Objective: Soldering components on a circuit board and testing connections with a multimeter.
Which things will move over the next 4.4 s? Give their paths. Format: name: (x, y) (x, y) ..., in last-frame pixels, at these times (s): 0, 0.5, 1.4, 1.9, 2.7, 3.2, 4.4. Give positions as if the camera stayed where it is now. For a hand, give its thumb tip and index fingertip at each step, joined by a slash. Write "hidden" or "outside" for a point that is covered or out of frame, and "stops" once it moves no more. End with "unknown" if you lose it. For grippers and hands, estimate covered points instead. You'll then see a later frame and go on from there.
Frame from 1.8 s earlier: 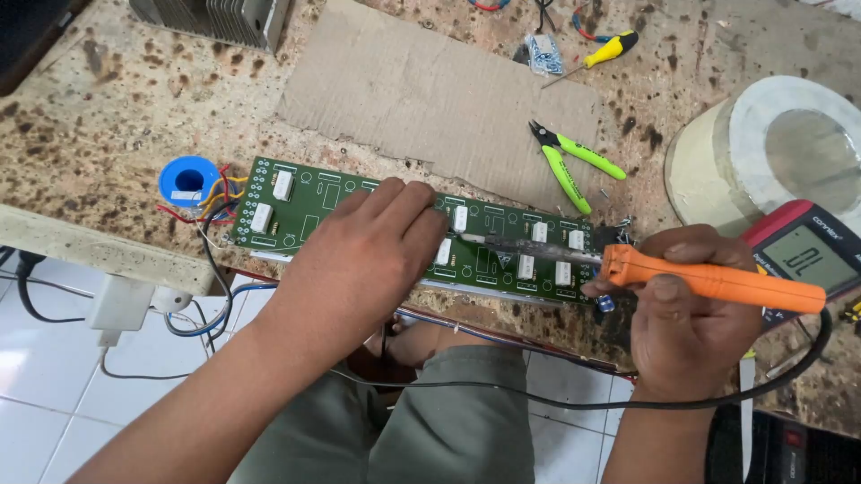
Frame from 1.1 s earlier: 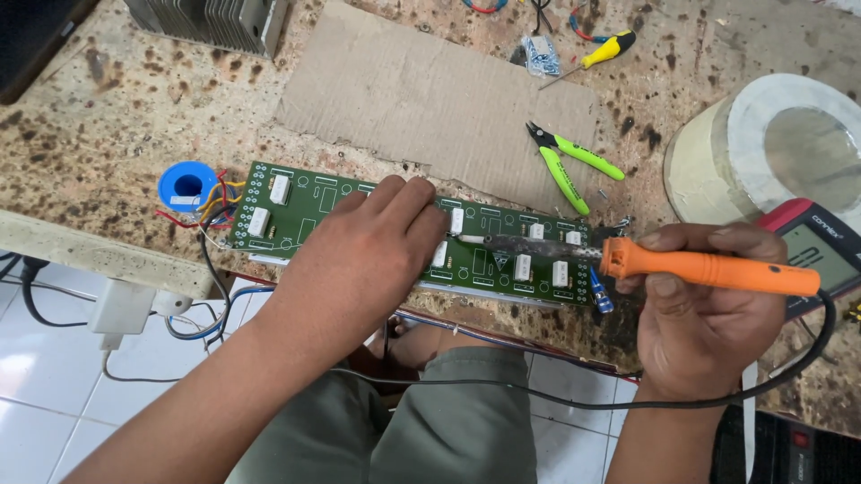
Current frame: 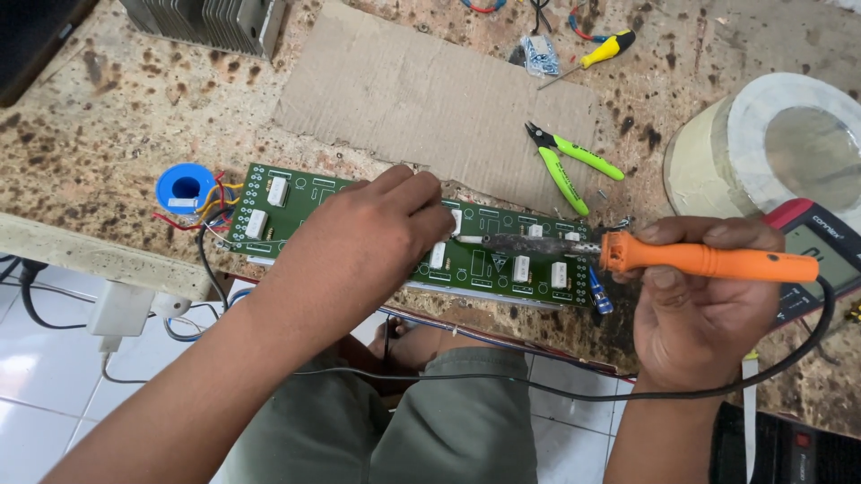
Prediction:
orange-handled soldering iron: (634, 253) (631, 252) (679, 268) (700, 310) (676, 310) (519, 306) (578, 209)
thin strand of solder wire: hidden hidden hidden hidden (383, 204) hidden (402, 208)
left hand: (407, 240)/(420, 238) (408, 235)/(435, 227) (408, 221)/(433, 224) (411, 220)/(434, 219) (355, 215)/(382, 201) (407, 388)/(425, 377) (404, 217)/(396, 221)
right hand: (658, 270)/(711, 241) (652, 268)/(707, 241) (716, 289)/(770, 271) (735, 334)/(783, 320) (687, 399)/(718, 395) (464, 377)/(463, 361) (546, 267)/(546, 238)

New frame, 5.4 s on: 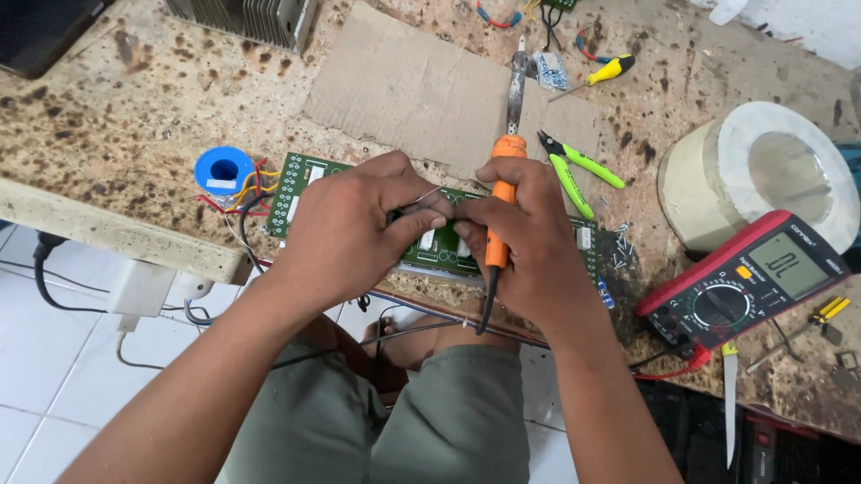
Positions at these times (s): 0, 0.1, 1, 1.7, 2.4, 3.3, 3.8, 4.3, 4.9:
orange-handled soldering iron: (509, 153) (505, 154) (507, 159) (504, 159) (565, 361) (513, 357) stops
thin strand of solder wire: (428, 195) (426, 196) (451, 227) (409, 180) (413, 219) stops
left hand: (437, 215)/(447, 210) (435, 215)/(445, 212) (434, 236)/(440, 236) (396, 197)/(425, 175) (388, 232)/(388, 226) stops
right hand: (463, 225)/(457, 212) (461, 226)/(461, 215) (461, 228)/(474, 220) (456, 219)/(457, 209) (621, 439)/(592, 435) (541, 431)/(513, 417) (509, 424)/(490, 428) (508, 425)/(491, 426) (508, 424)/(494, 422)

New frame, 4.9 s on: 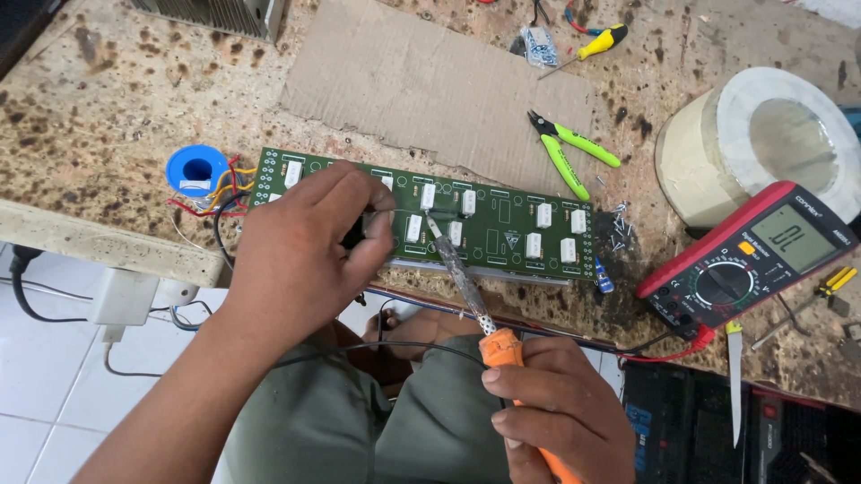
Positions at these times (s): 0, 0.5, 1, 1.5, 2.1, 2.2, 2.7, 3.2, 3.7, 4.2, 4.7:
orange-handled soldering iron: (502, 352) (501, 352) (505, 350) (507, 350) (505, 349) (503, 349) (503, 348) (542, 370) (530, 378) (518, 362) (510, 350)
thin strand of solder wire: (402, 211) (404, 210) (409, 209) (413, 209) hidden hidden hidden (412, 183) (419, 178) (434, 160) (432, 158)
left hand: (375, 218)/(378, 218) (381, 213)/(381, 213) (391, 210)/(381, 211) (401, 204)/(390, 209) (405, 202)/(387, 212) (405, 204)/(390, 211) (410, 202)/(389, 211) (395, 194)/(401, 187) (439, 182)/(452, 217) (449, 193)/(452, 206) (454, 214)/(445, 211)
right hand: (505, 419)/(491, 417) (503, 420)/(493, 418) (516, 422)/(501, 414) (518, 422)/(504, 416) (517, 422)/(500, 414) (513, 422)/(498, 413) (512, 419)/(496, 412) (561, 451)/(549, 442) (554, 460)/(539, 449) (537, 418)/(524, 431) (529, 418)/(514, 416)

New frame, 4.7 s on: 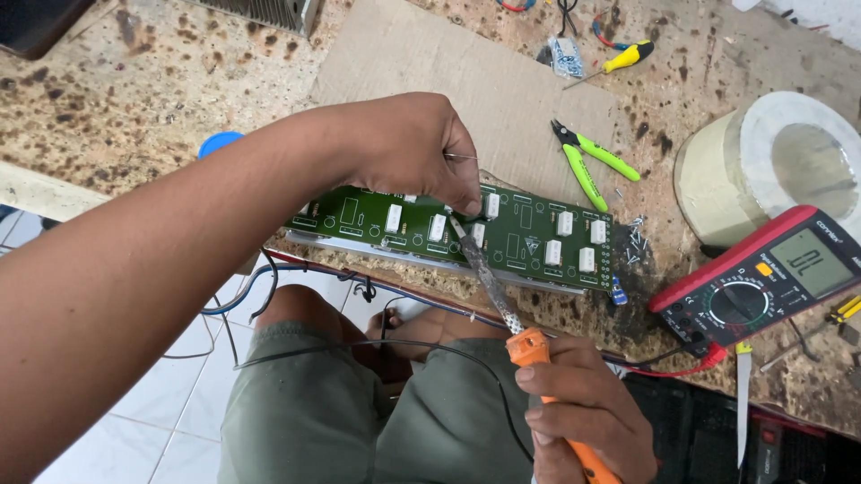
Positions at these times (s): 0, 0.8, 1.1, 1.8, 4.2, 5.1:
orange-handled soldering iron: (529, 351) (524, 347) (521, 349) (609, 413) (233, 16) (236, 5)
left hand: (477, 214)/(469, 210) (475, 211)/(464, 210) (473, 213)/(468, 209) (473, 211)/(469, 207) (331, 447)/(331, 411) (492, 362)/(503, 360)
right hand: (545, 419)/(528, 416) (538, 411)/(524, 405) (529, 404)/(519, 409) (606, 456)/(610, 429) (259, 46)/(213, 18) (531, 373)/(541, 348)

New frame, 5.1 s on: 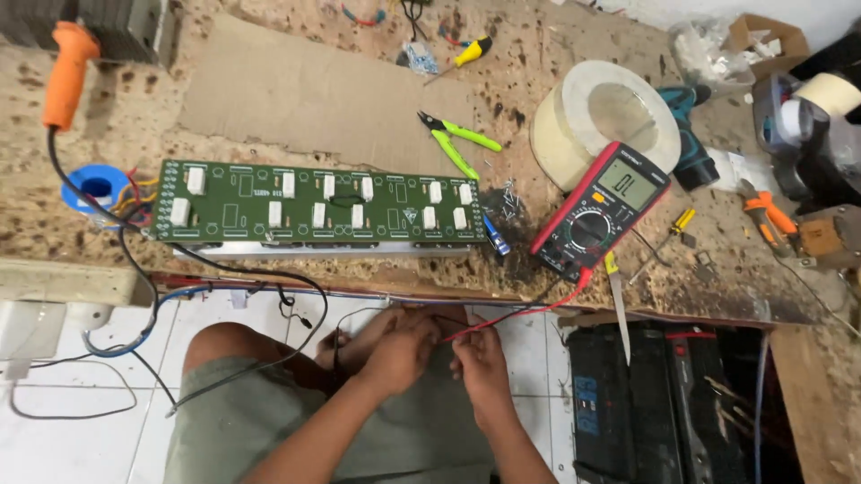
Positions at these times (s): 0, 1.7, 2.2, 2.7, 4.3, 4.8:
long green circuit board on aluminium heatsink: (319, 206) (319, 206) (319, 206) (319, 206) (362, 326) (391, 348)
red multimeter probe with lead: (453, 336) hidden hidden (350, 446) hidden hidden
left hand: (423, 344)/(432, 340) (353, 414)/(334, 435) (318, 314)/(303, 300) (307, 334)/(311, 311) (339, 365)/(348, 323) (361, 339)/(360, 308)

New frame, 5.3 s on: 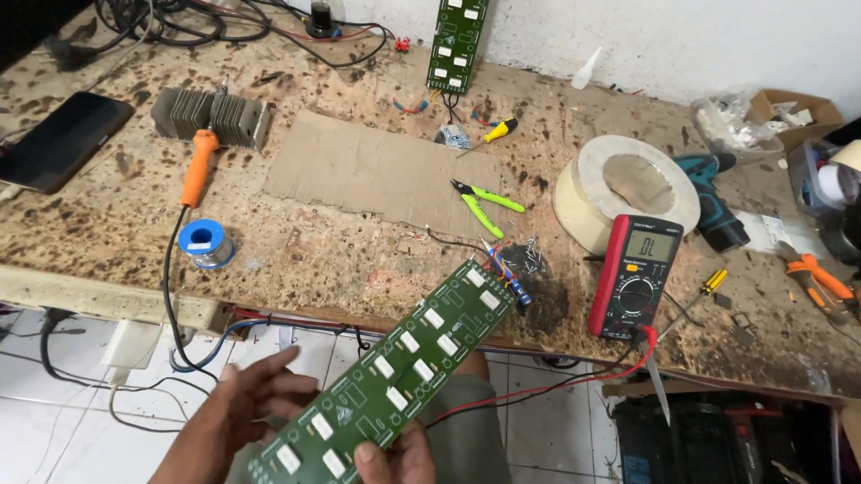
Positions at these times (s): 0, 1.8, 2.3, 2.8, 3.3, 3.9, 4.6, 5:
long green circuit board on aluminium heatsink: (390, 380) (365, 261) stops
red multimeter probe with lead: hidden outside (442, 482) (267, 480) (210, 326) (266, 418) outside outside
black multimeter probe with lead: hidden hidden hidden (456, 455) (490, 420) (459, 460) outside outside
left hand: (235, 366)/(300, 356) outside/(418, 479) outside/(424, 447) (302, 436)/(305, 402) (231, 296)/(219, 270) (306, 387)/(260, 362) outside/(307, 450) outside
right hand: (363, 444)/(379, 405) outside outside outside/(454, 465) (506, 455)/(500, 432) (435, 441)/(410, 431) outside outside

